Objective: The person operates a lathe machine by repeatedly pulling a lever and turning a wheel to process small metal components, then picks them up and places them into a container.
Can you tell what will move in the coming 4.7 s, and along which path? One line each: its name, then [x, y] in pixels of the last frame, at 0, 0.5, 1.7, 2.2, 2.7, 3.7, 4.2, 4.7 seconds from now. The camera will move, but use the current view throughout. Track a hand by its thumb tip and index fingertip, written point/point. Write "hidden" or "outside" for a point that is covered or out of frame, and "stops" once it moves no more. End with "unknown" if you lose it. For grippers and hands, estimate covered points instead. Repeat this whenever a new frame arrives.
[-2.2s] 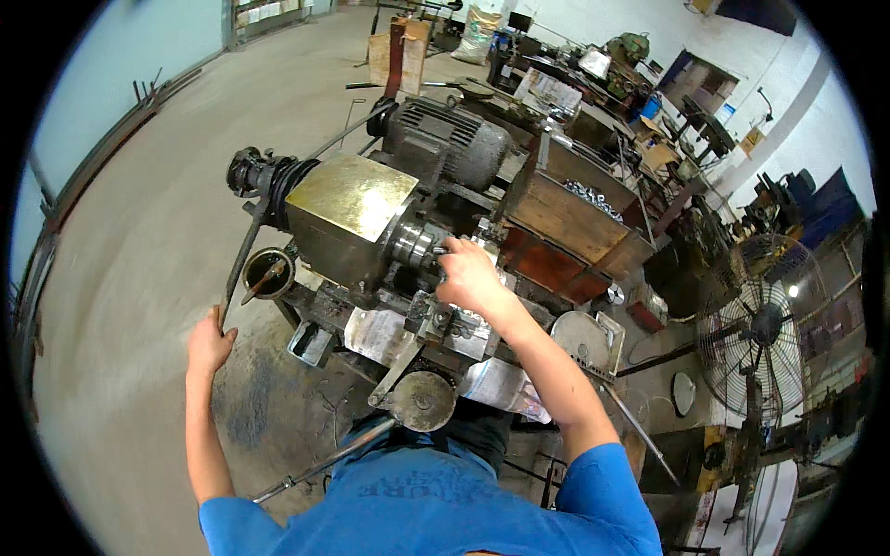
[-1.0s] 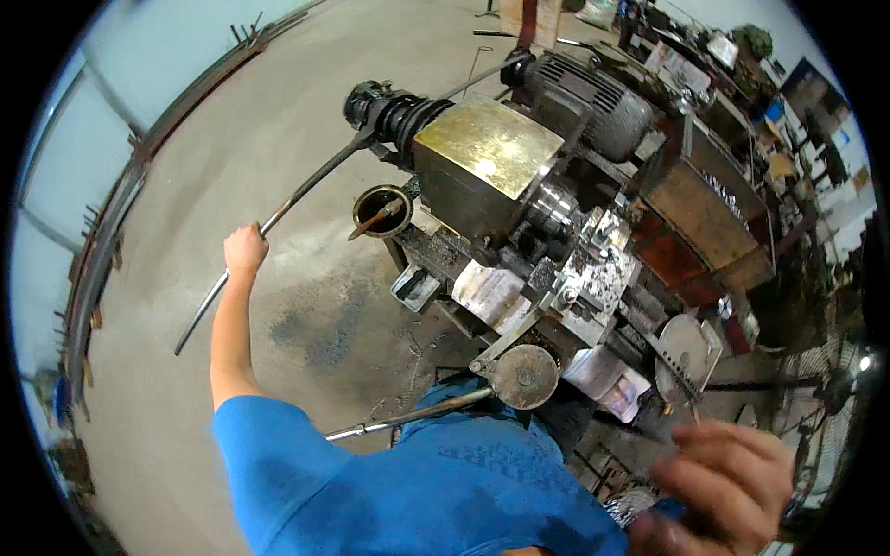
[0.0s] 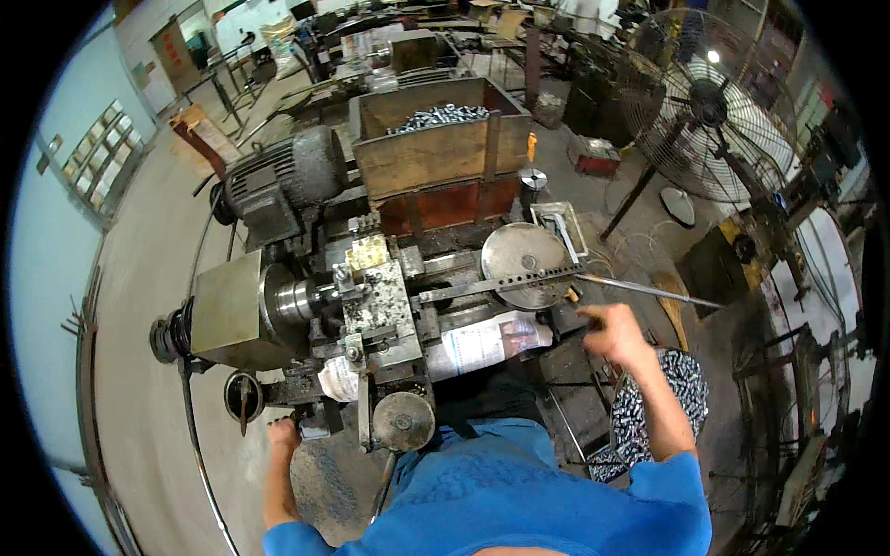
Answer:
long curved clamp lever: [197, 459] [197, 459] [197, 459] [197, 459] [204, 470] [216, 441] hidden hidden
small metal component: [328, 293] [328, 293] [328, 293] [328, 293] [323, 291] [437, 81] hidden hidden
left hand: [296, 433]/[291, 423] [294, 455]/[284, 448] [318, 422]/[308, 428] [319, 435]/[313, 433] [215, 462]/[204, 467] [234, 445]/[236, 451] [229, 446]/[229, 445] [235, 428]/[234, 427]
right hand: [591, 339]/[581, 314] [648, 303]/[653, 300] [648, 286]/[652, 277] [614, 297]/[622, 267] [339, 309]/[336, 298] [407, 203]/[396, 158] [614, 378]/[620, 373] [632, 379]/[639, 376]

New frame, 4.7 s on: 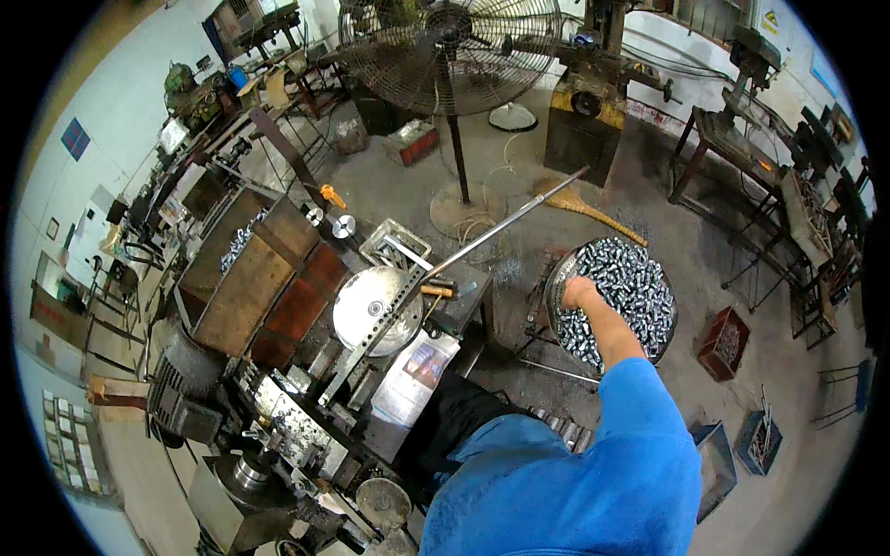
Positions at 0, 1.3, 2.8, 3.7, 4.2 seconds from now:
small metal component: [566, 295] [340, 474] [271, 425] [264, 428] [275, 443]
left hand: outside [329, 488]/[339, 473] outside outside [368, 552]/[357, 549]
right hand: [567, 301]/[572, 292] [380, 508]/[356, 503] [286, 451]/[278, 446] [261, 462]/[259, 454] [352, 353]/[342, 344]

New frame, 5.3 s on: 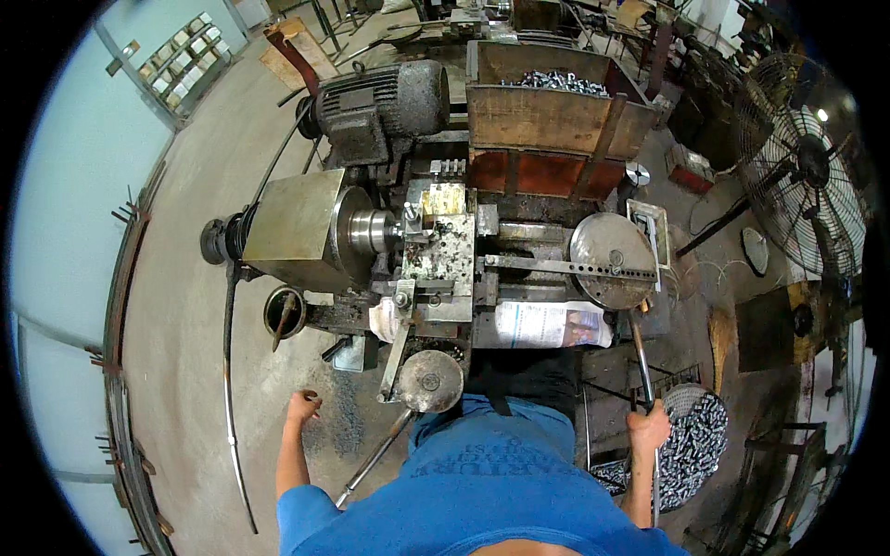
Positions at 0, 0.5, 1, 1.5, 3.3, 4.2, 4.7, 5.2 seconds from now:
long curved clamp lever: [228, 396] [228, 396] [228, 396] [228, 396] [233, 360] [215, 421] [215, 421] [242, 392]
steel feed lever with wheel: [647, 386] [688, 324] [694, 318] [696, 326] stops
small metal component: hidden hidden hidden hidden [658, 415] [416, 326] [392, 224] [384, 223]
left hand: [320, 402]/[317, 396] [333, 356]/[322, 350] [348, 359]/[337, 355] [221, 338]/[217, 331] [243, 357]/[247, 354] [420, 323]/[423, 339] [238, 378]/[225, 370] [259, 404]/[253, 408]
right hand: [639, 414]/[653, 409] [700, 338]/[707, 330] [691, 322]/[707, 302] [404, 256]/[397, 235] [654, 415]/[661, 417] [443, 374]/[422, 343] [404, 255]/[405, 239] [382, 237]/[396, 229]

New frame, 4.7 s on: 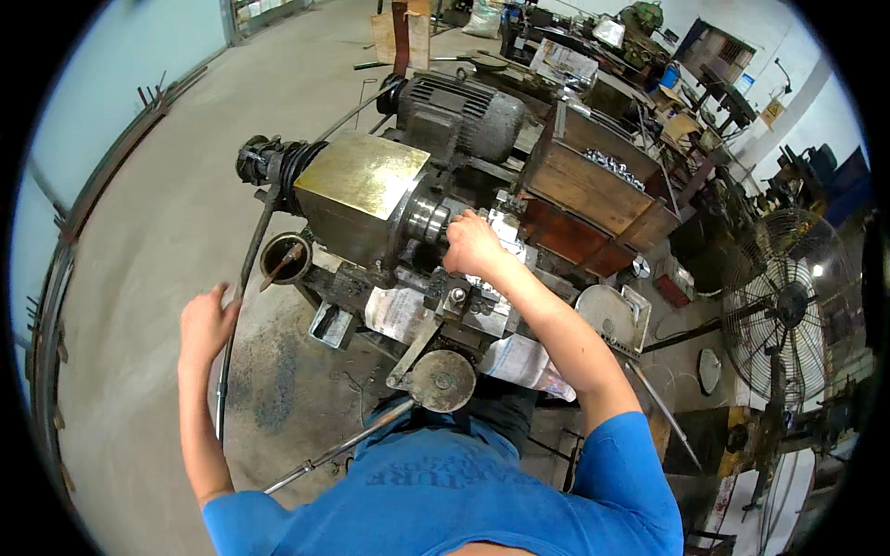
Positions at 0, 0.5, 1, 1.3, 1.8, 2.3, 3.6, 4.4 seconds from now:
long curved clamp lever: [232, 327] [229, 320] [191, 312] [191, 312] [191, 312] [191, 312] [191, 312] [232, 304]
steel feed lever with wheel: [658, 402] [658, 402] [658, 402] [658, 402] [640, 417] [600, 452] [662, 401] [662, 401]
lathe tool carriage: [494, 285] [494, 285] [494, 285] [494, 285] [459, 273] [460, 267] [487, 278] [487, 278]
small metal component: [455, 227] [454, 222] [455, 231] [455, 231] [455, 231] [455, 231] [455, 231] [551, 169]
left hand: [236, 304]/[223, 289] [232, 340]/[222, 342] [219, 291]/[211, 280] [307, 337]/[310, 324] [289, 346]/[282, 336] [293, 341]/[290, 336] [272, 290]/[270, 281] [250, 307]/[248, 314]
right hand: [455, 258]/[459, 245] [449, 234]/[461, 232] [476, 251]/[473, 231] [590, 329]/[591, 309] [642, 436]/[649, 435] [587, 474]/[599, 472] [527, 302]/[530, 266] [533, 203]/[544, 195]

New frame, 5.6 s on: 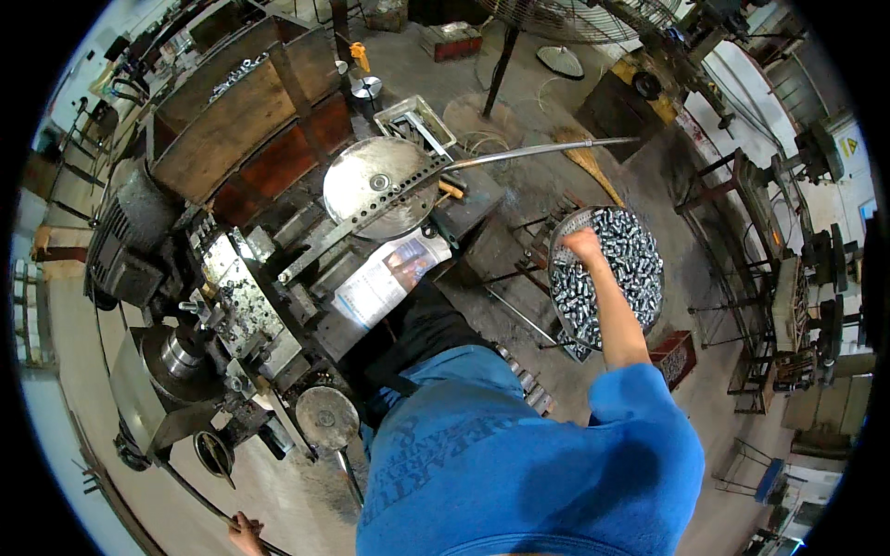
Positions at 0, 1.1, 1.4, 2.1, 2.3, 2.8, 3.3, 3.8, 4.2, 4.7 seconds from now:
long curved clamp lever: [216, 510] outside outside [232, 548] [247, 553] stops
steel feed lever with wheel: [528, 150] [528, 150] [528, 150] [528, 150] [528, 150] [536, 149] [531, 225] [521, 248] [526, 167] [521, 158]
small metal component: [563, 242] [200, 336] [200, 320] [191, 329] [200, 330] stops
left hand: [238, 511]/[241, 516] [229, 449]/[208, 429] [253, 545]/[239, 545] outside [233, 527]/[226, 525] [276, 450]/[269, 446] [311, 481]/[307, 479] [279, 458]/[268, 457] [283, 431]/[282, 445] [293, 440]/[286, 445]
right hand: [565, 247]/[565, 243] [234, 359]/[224, 345] [218, 337]/[213, 327] [192, 349]/[192, 337] [195, 325]/[185, 312] [489, 153]/[483, 135] [547, 250]/[553, 233] [531, 273]/[542, 256] [544, 168]/[548, 159] [492, 181]/[489, 144]

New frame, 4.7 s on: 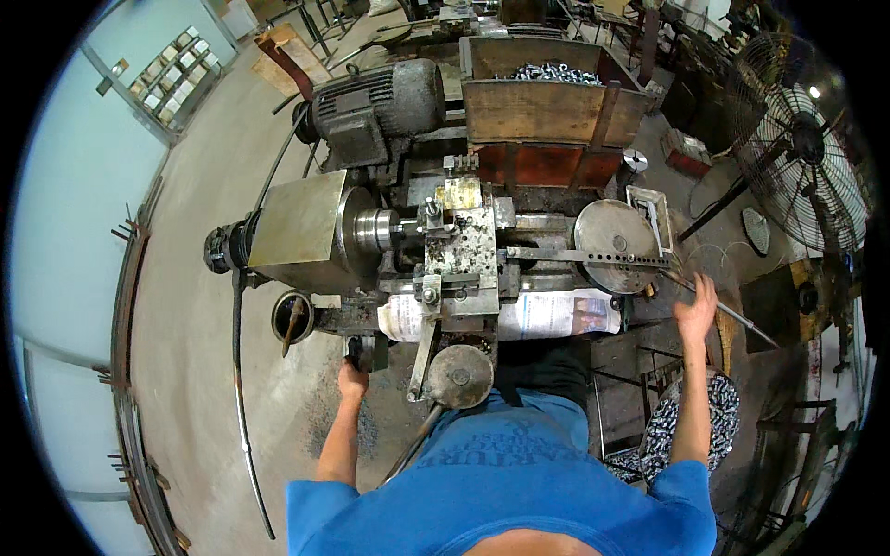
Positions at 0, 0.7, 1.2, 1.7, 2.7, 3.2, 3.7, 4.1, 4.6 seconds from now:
long curved clamp lever: [239, 403] [261, 387] [261, 382] [246, 374] [247, 353] [257, 347] [316, 387] stops
small metal component: [406, 228] [398, 227] [495, 110] hidden hidden hidden hidden hidden hidden
small metal component: hidden hidden hidden hidden [673, 376] [682, 360] [452, 321] [445, 327] [401, 220]
left hand: [364, 363]/[352, 361] [272, 382]/[264, 391] [277, 382]/[279, 381] [262, 391]/[264, 390] [259, 370]/[263, 367] [265, 358]/[256, 350] [425, 310]/[448, 307] [446, 323]/[440, 337] [246, 379]/[238, 365]
right hand: [683, 301]/[699, 273] [416, 255]/[415, 246] [503, 141]/[507, 134] [684, 274]/[691, 247] [678, 376]/[673, 375] [690, 368]/[686, 357] [477, 365]/[469, 355] [465, 376]/[462, 354] [423, 246]/[421, 233]

